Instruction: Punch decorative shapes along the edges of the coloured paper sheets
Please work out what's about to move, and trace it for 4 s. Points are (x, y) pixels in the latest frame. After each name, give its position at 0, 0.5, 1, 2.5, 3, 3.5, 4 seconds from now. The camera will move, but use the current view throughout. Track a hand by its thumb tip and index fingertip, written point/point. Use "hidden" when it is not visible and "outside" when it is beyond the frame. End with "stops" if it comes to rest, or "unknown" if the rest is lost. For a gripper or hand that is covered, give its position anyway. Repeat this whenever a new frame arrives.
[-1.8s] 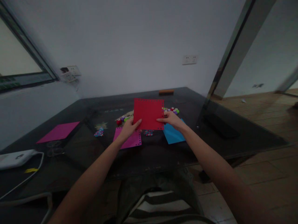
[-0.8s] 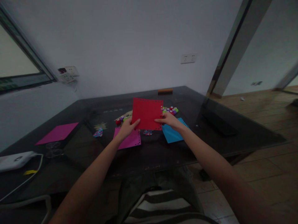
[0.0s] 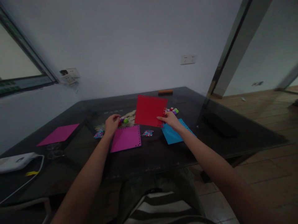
red paper sheet: (150, 111) (151, 110) (152, 108) (153, 105) (150, 106) stops
small purple craft punch: (122, 120) (121, 119) (120, 116) (149, 125) stops
left hand: (119, 118)/(121, 117) (123, 120)/(123, 118) (122, 117)/(122, 115) (149, 126)/(149, 124) stops
right hand: (156, 118)/(160, 120) (156, 117)/(159, 119) (157, 116)/(159, 117) (156, 115)/(155, 114) (153, 117)/(153, 117) stops

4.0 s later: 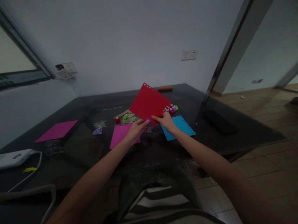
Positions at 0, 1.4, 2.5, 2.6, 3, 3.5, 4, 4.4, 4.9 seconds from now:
small purple craft punch: (148, 121) (147, 121) (147, 122) (147, 122) (147, 121) (147, 121) (146, 125) stops
left hand: (150, 121)/(150, 120) (149, 122)/(150, 121) (149, 121)/(149, 123) (149, 121)/(150, 123) (149, 121)/(150, 122) (149, 122)/(150, 122) (148, 127)/(149, 123) (145, 131)/(150, 123) (144, 129)/(148, 121)

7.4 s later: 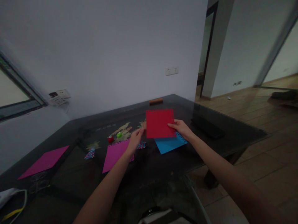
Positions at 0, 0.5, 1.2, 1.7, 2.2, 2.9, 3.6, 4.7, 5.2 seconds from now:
red paper sheet: (160, 124) (159, 128) (161, 129) (161, 129) (166, 128) (168, 137) stops
left hand: (144, 128)/(148, 131) (147, 134)/(148, 136) (149, 135)/(150, 137) (150, 136)/(151, 138) (149, 135)/(152, 137) (159, 145)/(156, 139) (160, 147)/(158, 140) stops
right hand: (167, 124)/(166, 123) (168, 123)/(169, 123) (171, 121)/(170, 123) (171, 120)/(172, 122) (174, 122)/(175, 121) (174, 128)/(173, 128) (174, 128)/(173, 128) (176, 130)/(176, 130) (176, 130)/(176, 130)

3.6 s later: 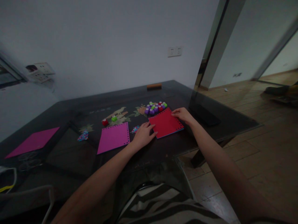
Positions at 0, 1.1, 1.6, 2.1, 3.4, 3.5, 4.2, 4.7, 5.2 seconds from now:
pink paper sheet with punched edges: (114, 138) (114, 138) (114, 138) (114, 138) (113, 138) (113, 138) (112, 136) (111, 132) (111, 126)
left hand: (157, 132)/(154, 125) (157, 132)/(155, 125) (156, 132)/(155, 125) (156, 130)/(156, 125) (113, 137)/(112, 127) (113, 137)/(111, 127) (107, 132)/(104, 126) (103, 126)/(105, 125) (113, 133)/(114, 131)
right hand: (172, 115)/(171, 115) (174, 117)/(174, 116) (173, 117)/(173, 116) (173, 116)/(174, 116) (124, 132)/(124, 124) (124, 132)/(124, 124) (124, 130)/(124, 123) (123, 122)/(125, 121) (124, 115)/(127, 115)

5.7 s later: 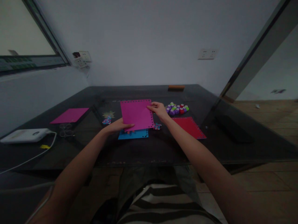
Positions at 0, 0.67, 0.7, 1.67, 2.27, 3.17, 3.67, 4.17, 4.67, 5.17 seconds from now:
pink paper sheet with punched edges: (137, 115) (131, 108) (131, 108) (112, 99) (112, 98) (143, 102) (143, 102) (145, 102) stops
small red craft punch: (126, 113) (126, 113) (126, 113) (126, 113) (125, 112) (158, 118) (160, 118) (163, 119) (161, 117) (161, 116)
left hand: (135, 126)/(134, 126) (129, 119)/(126, 123) (128, 118)/(125, 122) (117, 108)/(119, 113) (119, 109)/(119, 113) (151, 115)/(149, 114) (148, 116)/(147, 117) (150, 116)/(149, 119) stops

